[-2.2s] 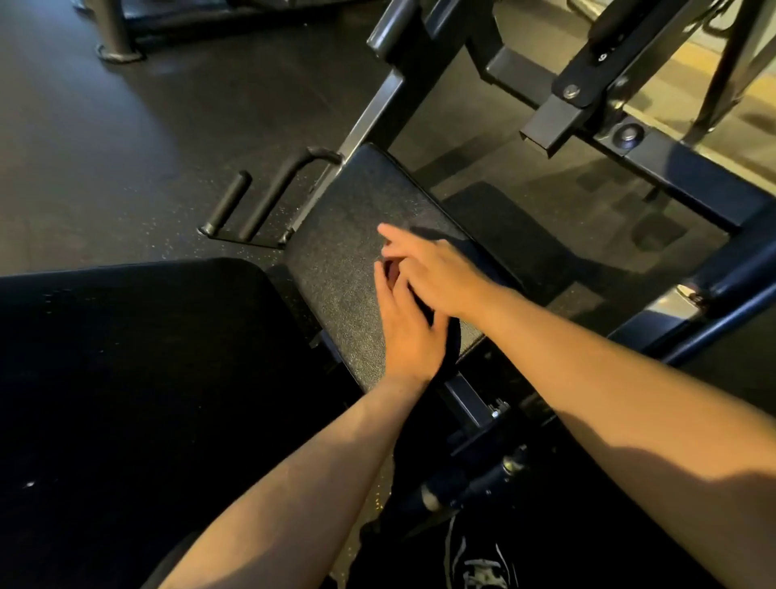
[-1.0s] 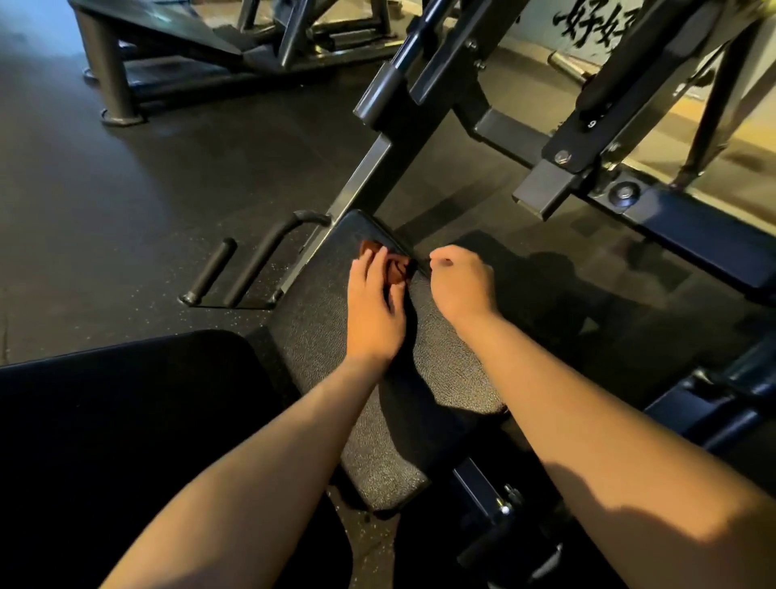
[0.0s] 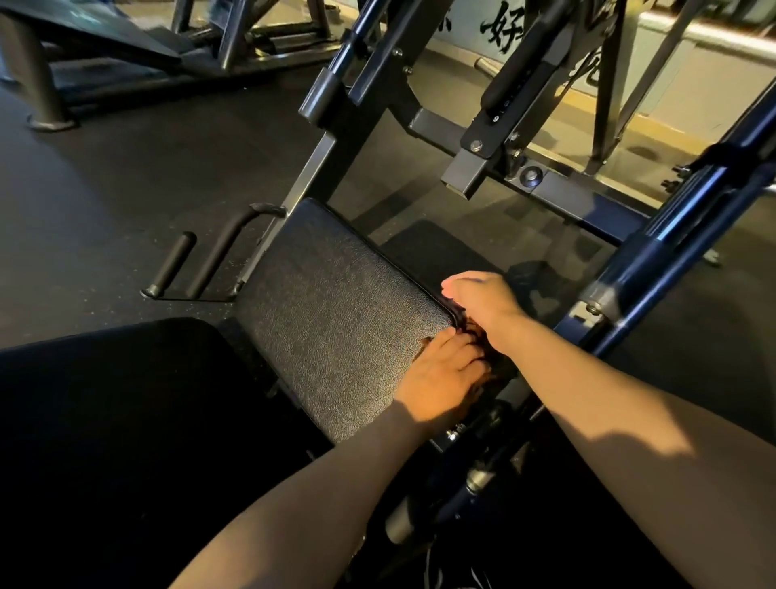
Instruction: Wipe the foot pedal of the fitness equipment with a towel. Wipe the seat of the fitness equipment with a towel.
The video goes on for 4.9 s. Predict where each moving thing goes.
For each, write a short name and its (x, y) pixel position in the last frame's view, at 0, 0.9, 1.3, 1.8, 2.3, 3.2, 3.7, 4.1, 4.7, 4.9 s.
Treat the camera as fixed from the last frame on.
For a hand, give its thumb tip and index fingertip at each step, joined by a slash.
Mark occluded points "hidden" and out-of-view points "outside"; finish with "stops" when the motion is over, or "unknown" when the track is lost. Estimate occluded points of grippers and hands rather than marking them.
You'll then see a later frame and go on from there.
reddish-brown towel: (466, 339) (397, 230) (379, 214) (460, 292) (400, 393) (64, 440) outside outside outside outside
left hand: (479, 375)/(481, 368) (390, 233)/(391, 230) (377, 213)/(366, 218) (461, 299)/(453, 299) (393, 368)/(401, 372) outside outside outside outside outside
right hand: (448, 292)/(439, 290) (408, 234)/(404, 230) (399, 239)/(392, 250) (464, 278)/(446, 279) (405, 327)/(397, 339) (27, 397)/(45, 380) outside outside outside outside

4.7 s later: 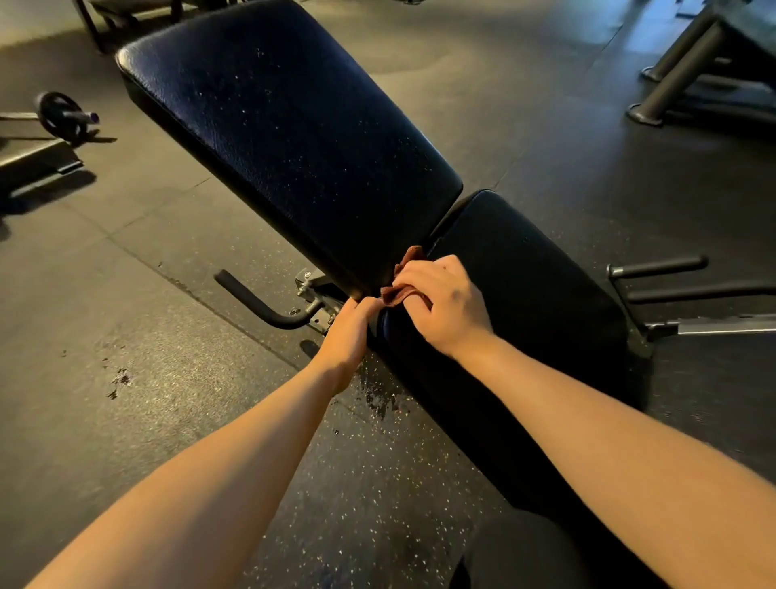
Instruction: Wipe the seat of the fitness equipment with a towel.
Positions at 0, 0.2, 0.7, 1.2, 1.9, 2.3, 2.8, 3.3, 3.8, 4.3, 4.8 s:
reddish-brown towel: (404, 274) (463, 236) (422, 261) (399, 292) (379, 269) (526, 349) (385, 282) (451, 350) (426, 360) (371, 300) (457, 376)
left hand: (391, 296)/(396, 303) (391, 294)/(393, 295) (388, 290)/(388, 288) (386, 294)/(395, 294) (381, 305)/(392, 316) (386, 300)/(395, 311) (383, 307)/(395, 328) (388, 294)/(396, 320) (387, 298)/(393, 315) (373, 303)/(395, 312) (421, 335)/(371, 321)
right hand: (407, 287)/(396, 281) (472, 244)/(466, 223) (439, 276)/(421, 250) (417, 314)/(397, 283) (389, 285)/(383, 254) (532, 365)/(534, 343) (401, 299)/(396, 267) (467, 344)/(468, 314) (413, 396)/(439, 343) (364, 348)/(379, 274) (435, 418)/(473, 366)

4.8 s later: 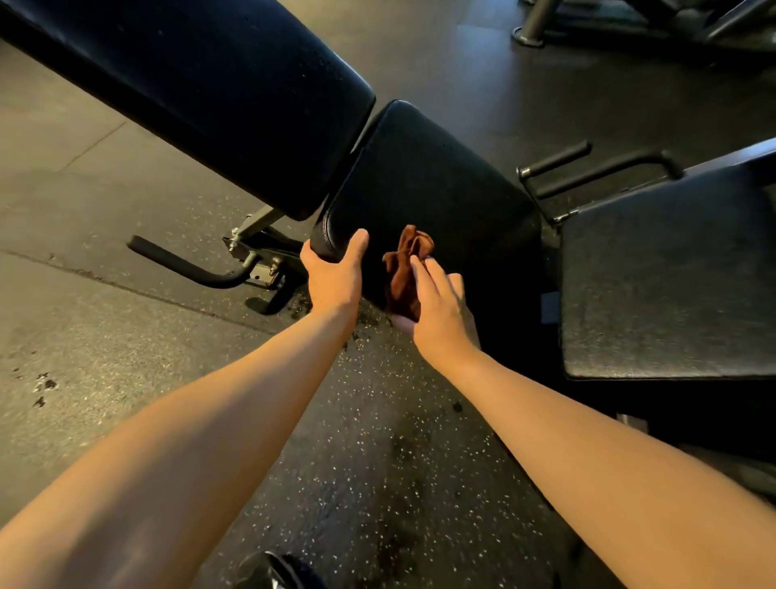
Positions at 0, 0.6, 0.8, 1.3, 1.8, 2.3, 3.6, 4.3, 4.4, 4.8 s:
reddish-brown towel: (406, 270) (333, 224) (362, 239) (493, 342) (402, 280) (523, 367) (420, 218) (375, 111) (378, 107) (369, 127)
left hand: (366, 234)/(314, 240) (330, 214)/(347, 224) (354, 223)/(323, 227) (363, 235)/(304, 233) (369, 235)/(303, 226) (366, 236)/(305, 229) (359, 229)/(314, 234) (362, 187)/(338, 155) (364, 184)/(338, 145) (365, 182)/(333, 139)
right hand: (394, 311)/(418, 257) (337, 269)/(339, 198) (364, 282)/(367, 219) (480, 375)/(508, 333) (414, 310)/(417, 260) (518, 382)/(534, 372) (396, 209)/(427, 193) (374, 117)/(374, 112) (374, 116)/(375, 108) (363, 143)/(358, 134)

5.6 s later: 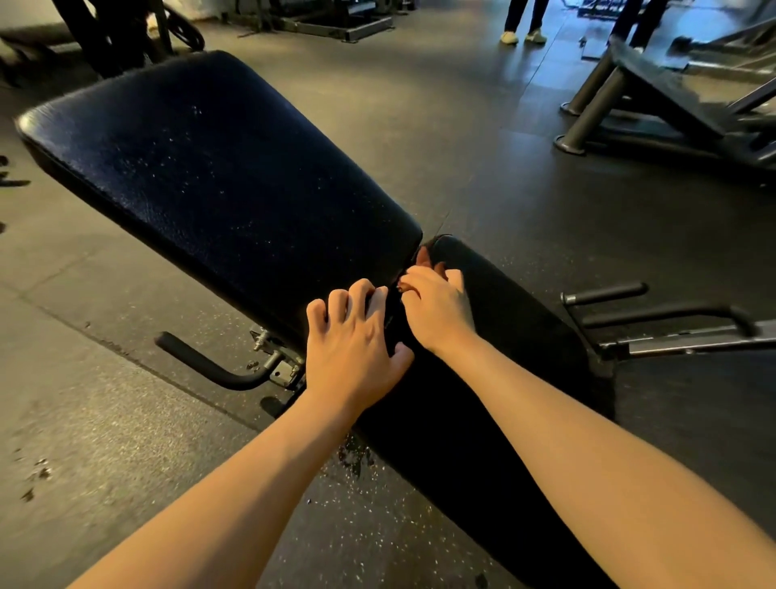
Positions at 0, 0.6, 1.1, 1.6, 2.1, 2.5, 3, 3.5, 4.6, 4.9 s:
reddish-brown towel: (421, 266) (420, 251) (434, 248) (391, 311) (388, 305) (366, 350) (364, 376) (388, 326) (412, 311) (495, 318)
left hand: (408, 338)/(377, 286) (407, 332)/(376, 284) (407, 333)/(377, 282) (287, 319)/(229, 293) (308, 297)/(243, 291) (303, 308)/(236, 304) (306, 304)/(237, 303) (307, 304)/(241, 303) (397, 347)/(401, 313) (428, 326)/(421, 288)
right hand: (408, 280)/(402, 271) (438, 241)/(428, 250) (423, 257)/(417, 251) (386, 331)/(381, 320) (387, 326)/(378, 313) (351, 386)/(345, 375) (338, 432)/(338, 407) (384, 343)/(374, 341) (395, 351)/(397, 319) (495, 327)/(497, 312)

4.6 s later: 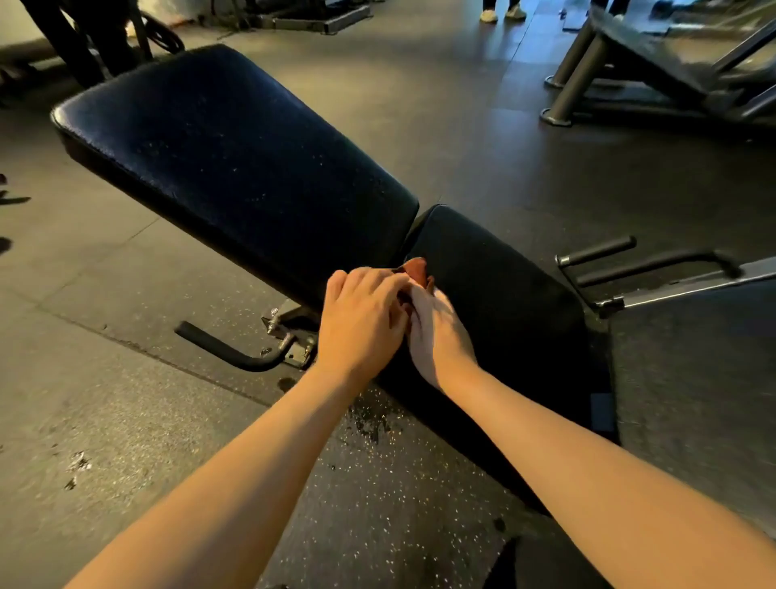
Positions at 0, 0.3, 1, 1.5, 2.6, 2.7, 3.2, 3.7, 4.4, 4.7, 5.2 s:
reddish-brown towel: (415, 273) (492, 278) (485, 285) (453, 215) (436, 215) (442, 216) (489, 244) (479, 238) (436, 205) (424, 203) (474, 222)
left hand: (404, 301)/(405, 272) (431, 285)/(421, 253) (428, 265)/(420, 225) (435, 254)/(422, 215) (434, 252)/(420, 208) (436, 253)/(421, 209) (434, 255)/(421, 214) stops
right hand: (402, 311)/(401, 282) (493, 286)/(494, 273) (494, 301)/(495, 286) (462, 230)/(460, 214) (445, 249)/(435, 227) (453, 238)/(446, 217) (494, 256)/(494, 244) (488, 246)/(482, 245) (451, 206)/(438, 202) (437, 218)/(423, 213) (486, 229)/(479, 219)

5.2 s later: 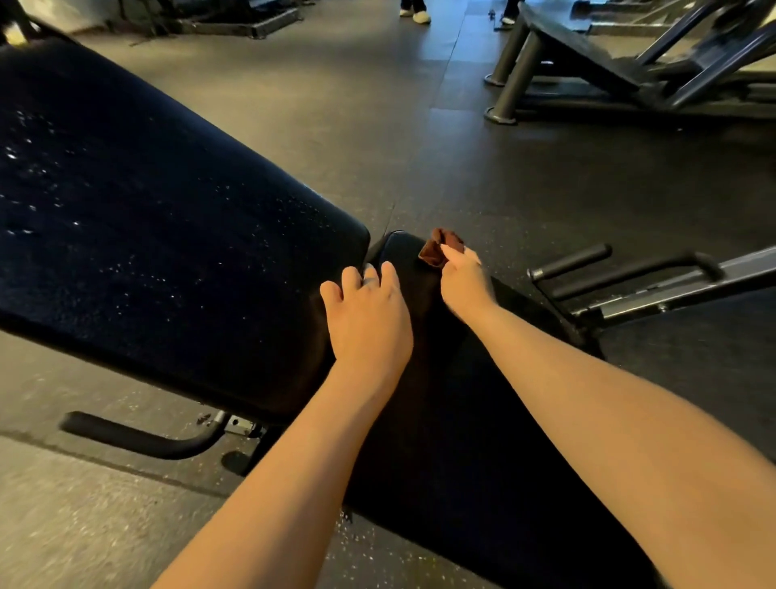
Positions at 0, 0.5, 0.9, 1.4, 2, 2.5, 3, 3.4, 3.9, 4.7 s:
reddish-brown towel: (439, 248) (390, 250) (500, 301) (405, 238) (470, 300) (414, 230) (385, 241) (381, 241) (366, 297) (347, 344)
left hand: (392, 297)/(381, 252) (393, 304)/(381, 257) (399, 299)/(388, 257) (395, 304)/(401, 254) (410, 305)/(414, 265) (399, 288)/(390, 243) (401, 299)/(394, 265) (391, 344)/(384, 291) (356, 416)/(359, 390) (330, 472)/(289, 430)
right hand: (454, 257)/(444, 243) (400, 284)/(394, 257) (504, 320)/(498, 307) (417, 259)/(405, 241) (477, 326)/(469, 305) (422, 242)/(410, 227) (390, 258)/(382, 238) (390, 259)/(375, 234) (375, 312)/(366, 282) (330, 353)/(354, 338)

